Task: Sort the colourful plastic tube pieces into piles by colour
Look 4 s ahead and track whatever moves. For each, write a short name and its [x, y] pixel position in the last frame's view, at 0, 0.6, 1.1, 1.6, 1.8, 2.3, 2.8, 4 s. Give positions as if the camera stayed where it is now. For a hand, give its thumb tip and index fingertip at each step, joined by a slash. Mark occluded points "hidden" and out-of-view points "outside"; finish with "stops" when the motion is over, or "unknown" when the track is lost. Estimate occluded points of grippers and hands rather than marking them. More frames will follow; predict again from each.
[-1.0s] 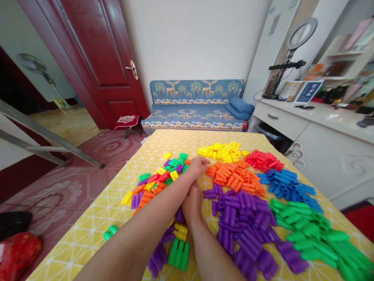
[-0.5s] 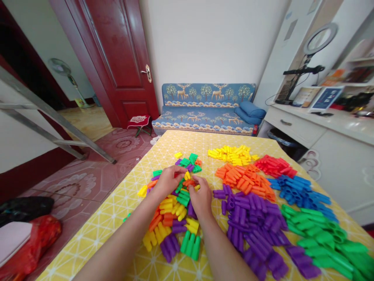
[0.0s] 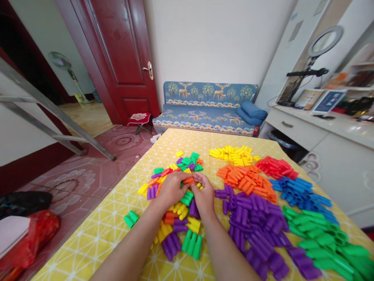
orange plastic tube piece: [188, 180] [182, 171] [216, 161] [221, 168] stops
green plastic tube piece: [195, 157] [195, 157] [195, 157] [195, 157] [195, 157] [196, 160] [195, 159] [192, 176]
left hand: [187, 186]/[194, 177] [185, 174]/[186, 166] [213, 162]/[216, 155] [215, 170]/[226, 162] [210, 167]/[220, 159] [193, 163]/[201, 157] [191, 161]/[197, 160] [185, 184]/[186, 182]
right hand: [193, 184]/[195, 173] [196, 183]/[194, 177] [195, 184]/[192, 179] [194, 183]/[191, 178] [194, 185]/[191, 181] [193, 184]/[188, 181] [193, 184]/[189, 181] [196, 181]/[196, 175]

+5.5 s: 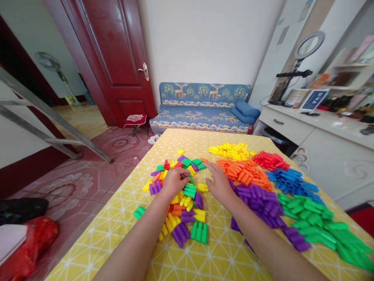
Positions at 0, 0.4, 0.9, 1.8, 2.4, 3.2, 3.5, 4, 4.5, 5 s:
green plastic tube piece: [201, 166] [201, 166] [201, 166] [201, 166] [201, 166] [199, 165] [198, 165] [196, 174] stops
purple plastic tube piece: [195, 168] [195, 168] [203, 174] [223, 188] hidden hidden hidden hidden hidden hidden
left hand: [188, 179]/[190, 175] [188, 179]/[190, 175] [188, 179]/[190, 175] [189, 179]/[190, 175] [188, 179]/[190, 175] [189, 179]/[190, 175] [189, 172]/[190, 176] [193, 173]/[192, 171] [191, 172]/[190, 175] [189, 170]/[185, 177]
right hand: [209, 179]/[201, 165] [197, 171]/[191, 159] [196, 173]/[194, 170] [229, 191]/[219, 188] [212, 184]/[207, 180] [199, 170]/[195, 167] [196, 170]/[196, 161] [195, 177]/[194, 166] [192, 180]/[197, 167] [197, 177]/[199, 173]

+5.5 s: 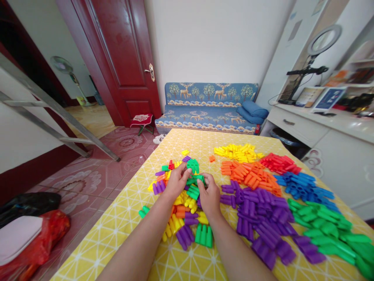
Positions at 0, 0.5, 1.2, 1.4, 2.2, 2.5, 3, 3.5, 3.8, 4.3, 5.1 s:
green plastic tube piece: [200, 179] [203, 177] [202, 177] [202, 177] [201, 179] [205, 176] [266, 209] [313, 201] [359, 224] hidden hidden
right hand: [199, 180]/[200, 176] [204, 178]/[205, 175] [203, 178]/[204, 175] [203, 178]/[203, 175] [203, 178]/[205, 174] [209, 174]/[211, 168] [259, 200]/[256, 195] [320, 194]/[320, 192] [338, 210]/[342, 210] [340, 211]/[341, 200] [199, 184]/[202, 173]

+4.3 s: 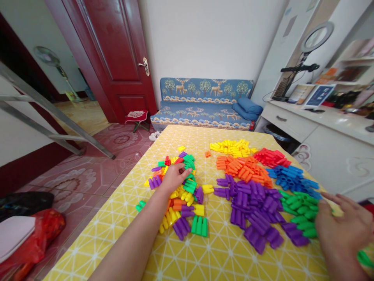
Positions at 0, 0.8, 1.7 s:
left hand: [192, 170]/[185, 175] [191, 170]/[188, 175] [193, 177]/[196, 175]
right hand: [324, 199]/[325, 189] [196, 178]/[198, 168] [199, 177]/[197, 174]

